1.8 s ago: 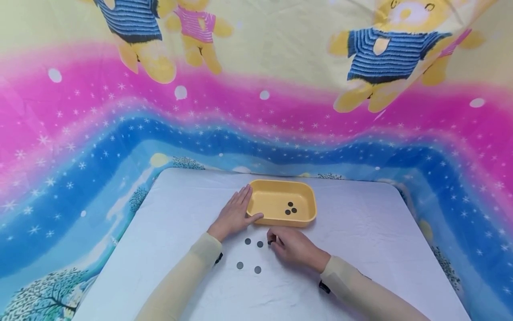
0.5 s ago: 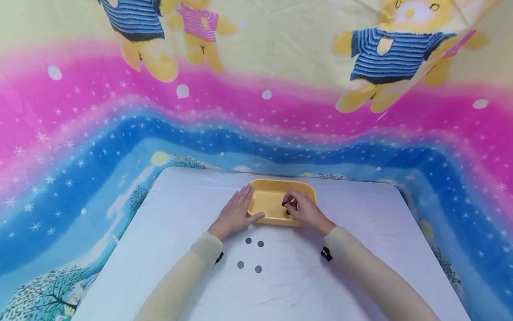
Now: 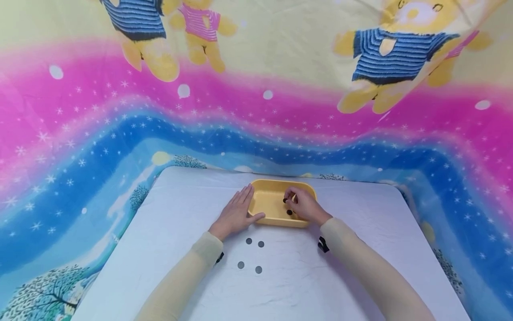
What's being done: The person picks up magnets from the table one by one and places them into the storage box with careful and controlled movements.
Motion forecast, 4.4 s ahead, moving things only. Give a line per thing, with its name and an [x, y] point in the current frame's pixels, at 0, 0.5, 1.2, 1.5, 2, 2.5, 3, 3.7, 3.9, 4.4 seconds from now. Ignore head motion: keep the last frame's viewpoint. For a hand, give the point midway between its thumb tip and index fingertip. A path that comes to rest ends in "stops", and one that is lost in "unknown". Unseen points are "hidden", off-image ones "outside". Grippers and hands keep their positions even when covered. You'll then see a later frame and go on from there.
right hand: [288, 201] [288, 202] [287, 203] [287, 204] [287, 201] [288, 208] [278, 230] [260, 266] [259, 269] [258, 273]

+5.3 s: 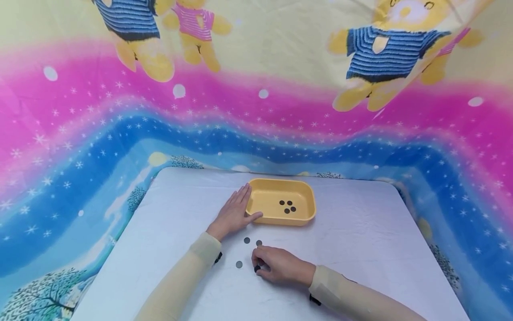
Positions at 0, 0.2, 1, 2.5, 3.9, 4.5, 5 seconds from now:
small black round magnet: [256, 268] [256, 269] [259, 262] [281, 206] stops
right hand: [258, 272] [259, 272] [262, 264] [284, 208] [282, 209] [282, 209] [282, 203]

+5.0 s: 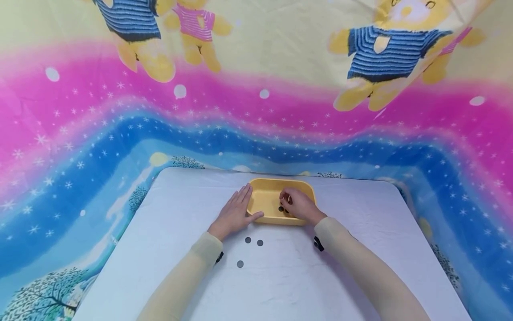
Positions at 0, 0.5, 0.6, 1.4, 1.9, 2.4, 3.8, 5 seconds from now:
small black round magnet: [240, 264] [240, 264] [240, 264] [240, 264] [240, 264] [240, 264] [240, 264] [253, 228]
left hand: [259, 200] [259, 200] [259, 200] [259, 201] [254, 202] [247, 227] [242, 267] [257, 230]
right hand: [283, 203] [297, 196] [300, 195] [307, 200] unknown

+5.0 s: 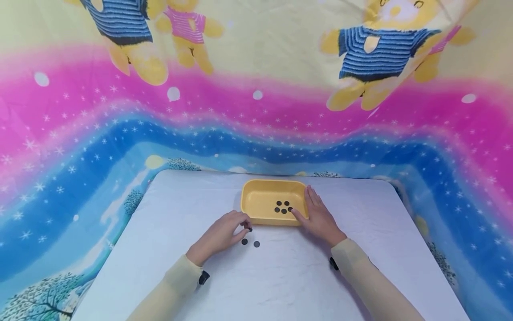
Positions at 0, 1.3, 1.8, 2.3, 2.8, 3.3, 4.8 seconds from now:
small black round magnet: [249, 229] [269, 200] stops
left hand: [253, 231] [272, 199] [275, 199] [274, 200] [274, 201] [274, 201] [254, 204]

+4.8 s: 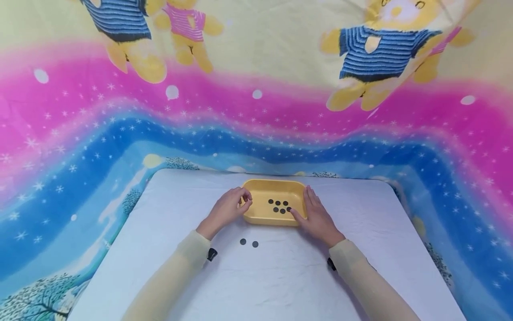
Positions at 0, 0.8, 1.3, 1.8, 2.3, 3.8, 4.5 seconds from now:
small black round magnet: [243, 242] [243, 242] [243, 242] [243, 241] [242, 241] [255, 219] [263, 208]
left hand: [253, 204] [245, 235] [247, 243] [246, 244] [245, 245] [258, 220] [266, 208]

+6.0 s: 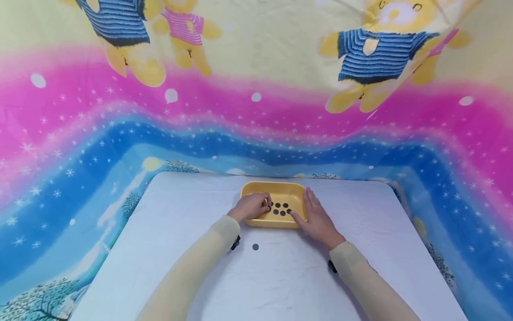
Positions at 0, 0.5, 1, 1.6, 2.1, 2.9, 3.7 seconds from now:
left hand: [272, 208] [272, 209] [272, 209] [272, 207] [263, 213] [261, 235] [259, 246]

